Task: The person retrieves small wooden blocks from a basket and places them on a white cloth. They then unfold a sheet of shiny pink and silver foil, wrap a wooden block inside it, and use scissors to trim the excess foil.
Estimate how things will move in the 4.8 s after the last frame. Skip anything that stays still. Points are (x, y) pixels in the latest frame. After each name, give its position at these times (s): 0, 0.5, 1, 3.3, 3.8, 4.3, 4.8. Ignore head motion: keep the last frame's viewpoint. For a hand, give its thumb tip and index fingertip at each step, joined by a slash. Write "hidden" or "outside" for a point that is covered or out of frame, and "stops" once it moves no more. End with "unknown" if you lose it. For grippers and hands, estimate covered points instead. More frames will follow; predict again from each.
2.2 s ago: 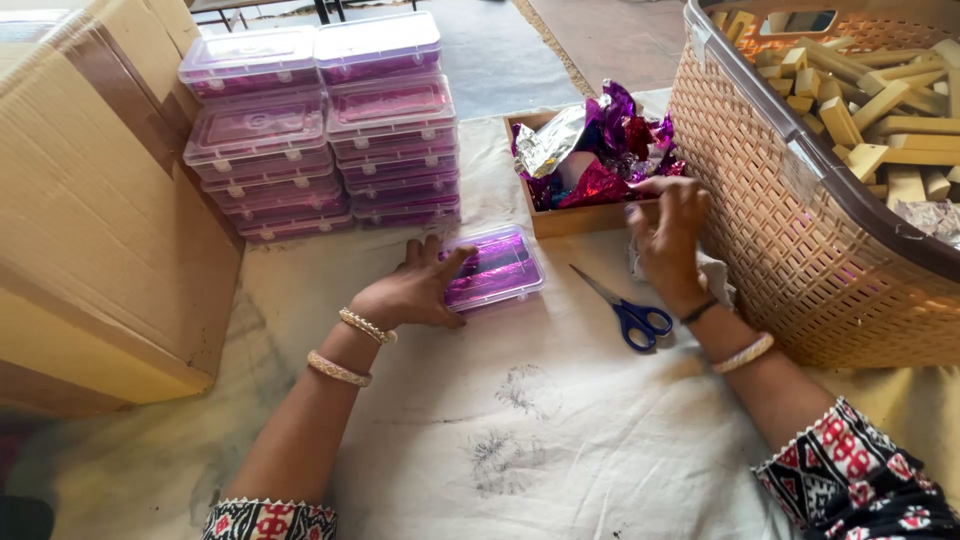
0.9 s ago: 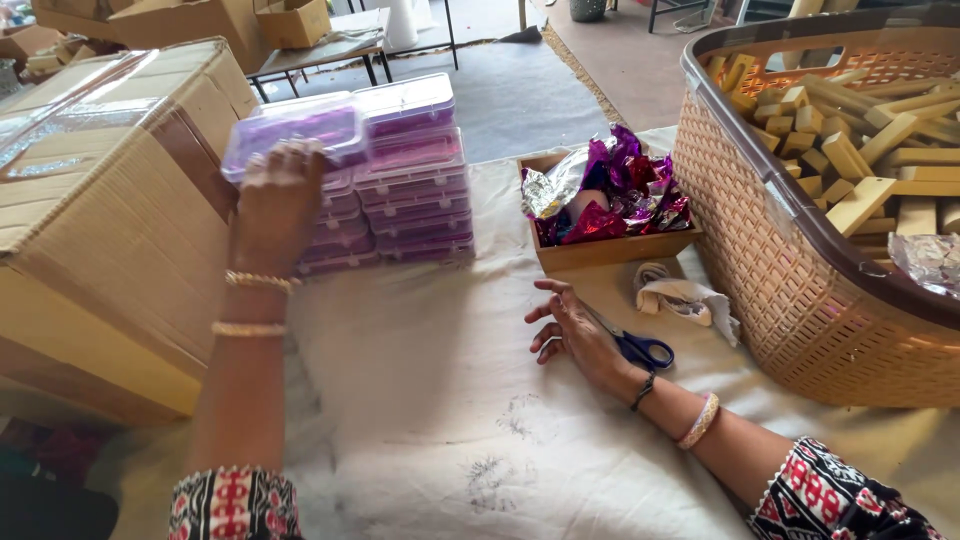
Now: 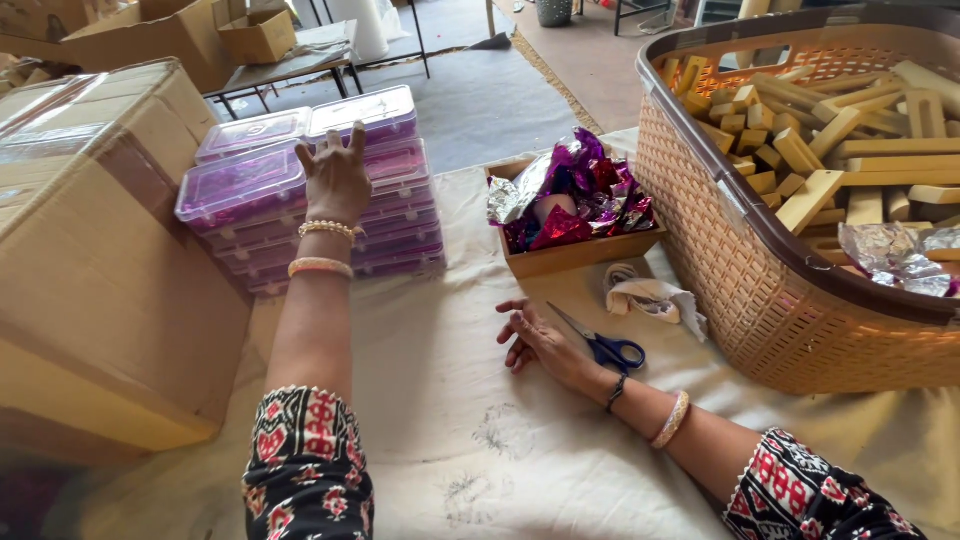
clear plastic box with purple contents: (247, 183) (238, 186) (236, 183) (227, 177) stops
left hand: (346, 162)/(358, 121) (340, 158)/(331, 137) (312, 182)/(313, 181) (712, 530)/(709, 525) (772, 224)/(797, 178) (794, 209)/(788, 177) (719, 207)/(754, 176)
right hand: (518, 315)/(501, 312) (516, 315)/(497, 310) (514, 319)/(498, 314) outside outside outside outside

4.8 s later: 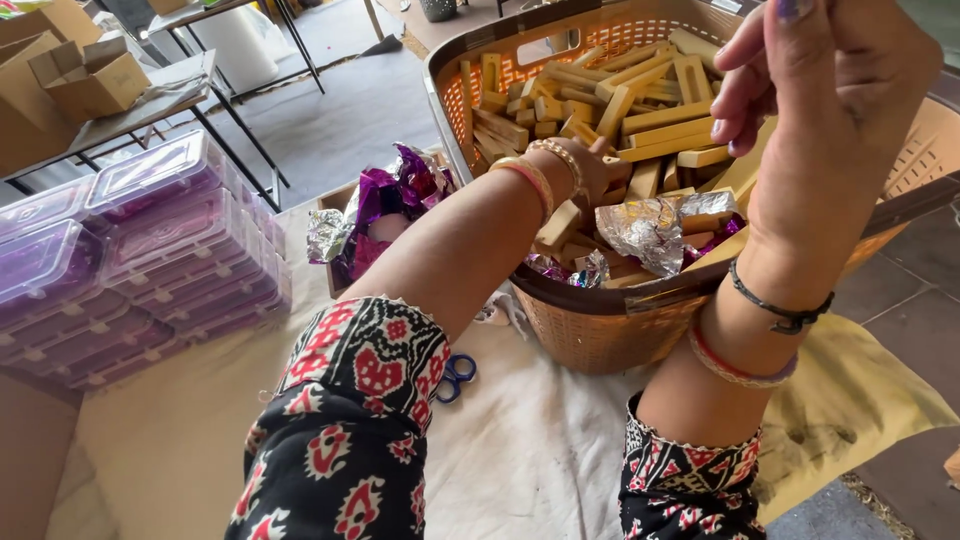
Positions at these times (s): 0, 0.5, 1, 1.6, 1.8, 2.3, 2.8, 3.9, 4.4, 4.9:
small white rag: (502, 307) (502, 307) (502, 307) (502, 307) (502, 307) (502, 307) (502, 307) (431, 339) (275, 424) (329, 361)
slotted wooden block: hidden hidden hidden hidden (577, 87) (549, 54) (294, 322) (305, 394) (348, 362) (319, 399)
slotted wooden block: hidden (562, 236) (567, 230) (578, 202) (591, 156) (578, 109) (306, 372) (315, 418) (308, 450) (319, 429)
left hand: (581, 209)/(613, 170) (578, 203)/(605, 176) (594, 207)/(615, 182) (623, 185)/(613, 136) (624, 126)/(602, 69) (563, 89)/(517, 50) (296, 375)/(258, 361) (284, 429)/(276, 410) (314, 443)/(294, 399) (313, 435)/(302, 415)
right hand: (803, 21)/(747, 76) (763, 30)/(717, 73) (756, 35)/(711, 81) (726, 21)/(694, 93) (706, 30)/(685, 102) (633, 64)/(641, 104) (365, 283)/(399, 278) (443, 345)/(443, 323) (329, 408)/(320, 407) (362, 365)/(346, 354)

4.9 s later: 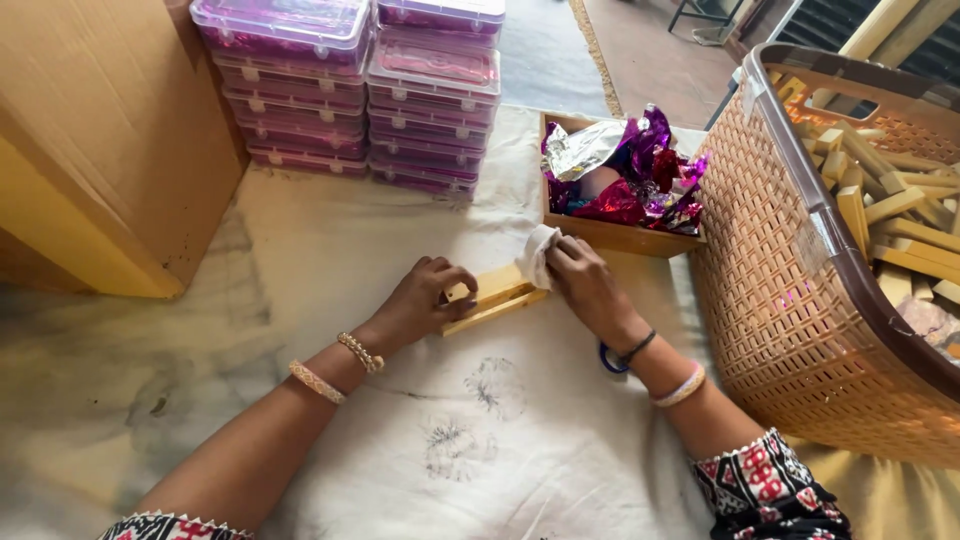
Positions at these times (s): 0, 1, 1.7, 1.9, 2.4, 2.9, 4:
small white rag: (537, 255) (571, 281) (534, 274) (554, 274) (544, 265) (559, 246) (512, 297)
slotted wooden block: (492, 282) (498, 282) (495, 283) (498, 278) (492, 277) (476, 252) (463, 262)
left hand: (473, 309)/(468, 287) (460, 298)/(459, 286) (458, 299)/(476, 292) (463, 302)/(473, 292) (454, 290)/(457, 273) (449, 259)/(459, 255) (439, 255)/(429, 265)
right hand: (547, 273)/(539, 256) (596, 243)/(585, 246) (542, 289)/(536, 276) (565, 281)/(547, 260) (550, 271)/(545, 256) (564, 253)/(561, 239) (526, 305)/(513, 292)

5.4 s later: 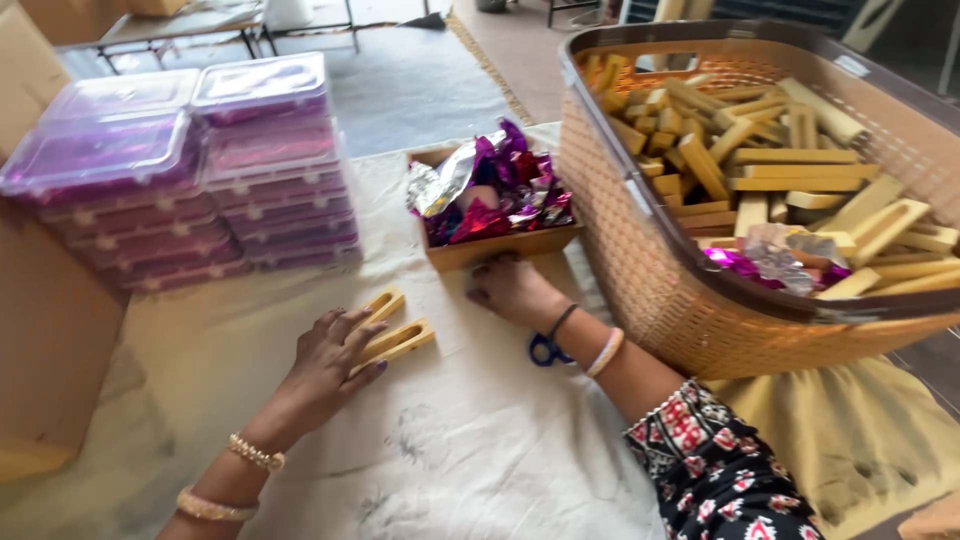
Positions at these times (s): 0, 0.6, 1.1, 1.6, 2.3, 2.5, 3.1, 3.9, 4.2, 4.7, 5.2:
small white rag: (483, 276) hidden hidden hidden hidden hidden hidden (476, 277) (480, 286) (398, 412) (422, 354)
slotted wooden block: (375, 312) (356, 320) (340, 328) stops
slotted wooden block: (394, 343) (372, 350) (353, 356) stops
slotted wooden block: hidden hidden hidden hidden hidden hidden hidden (428, 303) (414, 365) (423, 358) (391, 384)
slotted wooden block: hidden hidden hidden hidden hidden hidden hidden (451, 325) (444, 394) (399, 411) (431, 408)
left hand: (386, 365)/(384, 325) (735, 139)/(742, 109) (657, 183)/(679, 132) (684, 181)/(689, 133) (684, 198)/(686, 154) (685, 197)/(685, 157) (705, 148)/(675, 131) (408, 350)/(391, 333) (397, 430)/(385, 392) (402, 431)/(384, 388) (406, 440)/(392, 401)
right hand: (473, 296)/(487, 292) (471, 291)/(467, 262) (483, 288)/(470, 257) (504, 303)/(490, 271) (451, 272)/(437, 242) (448, 272)/(434, 243) (455, 282)/(444, 234) (474, 304)/(462, 264) (493, 293)/(475, 272) (415, 419)/(406, 409) (404, 388)/(385, 370)

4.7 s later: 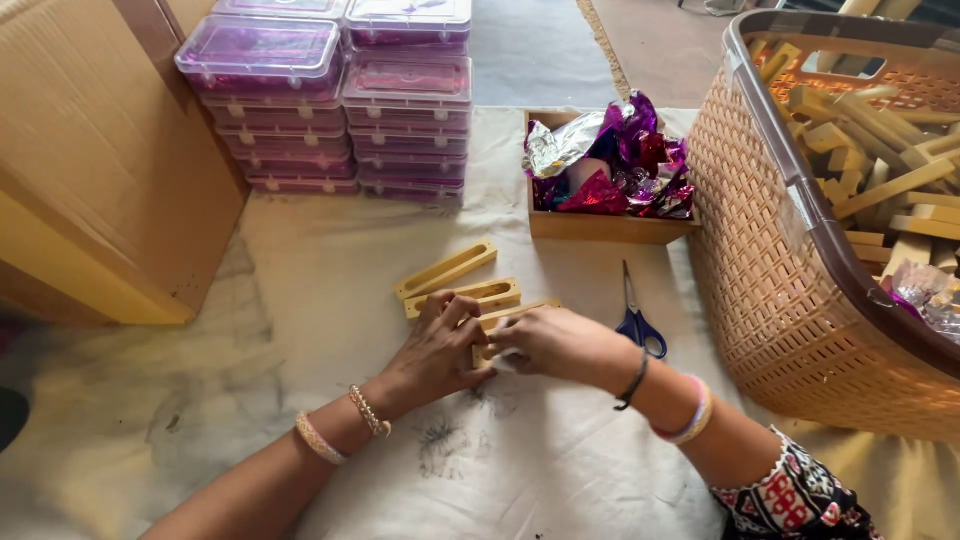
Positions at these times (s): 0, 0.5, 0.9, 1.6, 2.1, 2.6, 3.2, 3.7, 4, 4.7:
small white rag: (507, 354) (542, 305) (568, 321) (662, 264) (697, 269) stops
slotted wooden block: (446, 270) (446, 270) (446, 270) (446, 270) (446, 270) (458, 268) (460, 263) (518, 262) stops
slotted wooden block: (465, 299) (465, 299) (465, 299) (465, 299) (465, 299) (475, 297) (469, 282) (492, 286) stops
slotted wooden block: (518, 314) (483, 330) (513, 324) (520, 313) (515, 312) (548, 293) (599, 258) (611, 264) stops
slotted wooden block: (487, 357) (517, 361) (534, 354) (532, 346) (528, 339) (551, 306) (601, 280) stops
pink and silver foil sheet: (594, 195) (594, 195) (594, 195) (594, 195) (594, 195) (594, 195) (594, 195) (594, 195) (594, 195) (604, 218)
left hand: (492, 375)/(483, 331) (494, 383)/(489, 344) (494, 381)/(484, 349) (494, 374)/(489, 339) (504, 365)/(490, 321) (449, 316)/(454, 295) (446, 308)/(436, 279) (479, 282)/(470, 255) (589, 211)/(587, 177) (585, 217)/(589, 220)
right hand: (510, 367)/(502, 355) (505, 335)/(490, 314) (557, 317)/(550, 307) (647, 278)/(636, 254) (565, 350)/(546, 316) (592, 306)/(582, 277) (605, 275)/(636, 248) (605, 260)/(634, 253) (626, 243)/(648, 240) (630, 229)/(622, 212)

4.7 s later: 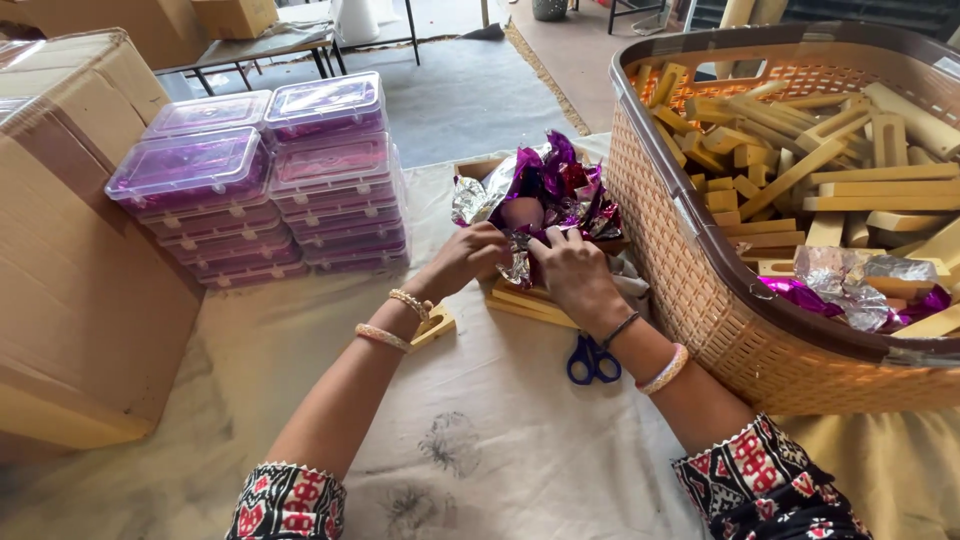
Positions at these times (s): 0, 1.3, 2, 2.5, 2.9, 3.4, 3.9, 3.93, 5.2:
pink and silver foil sheet: (521, 255) (520, 247) (524, 250) (520, 230) (520, 239) (480, 327) (504, 425) (508, 436) (447, 461)
left hand: (506, 256)/(511, 258) (513, 196)/(530, 228) (523, 242)/(525, 223) (518, 227)/(523, 213) (488, 215)/(494, 209) (444, 312)/(452, 293) (378, 329)/(367, 306) (378, 331)/(366, 308) (469, 416)/(458, 411)
right hand: (553, 259)/(542, 244) (524, 268)/(523, 238) (550, 255)/(529, 238) (589, 201)/(585, 179) (572, 194)/(572, 177) (487, 316)/(479, 252) (519, 388)/(490, 341) (519, 389)/(492, 344) (498, 384)/(496, 383)

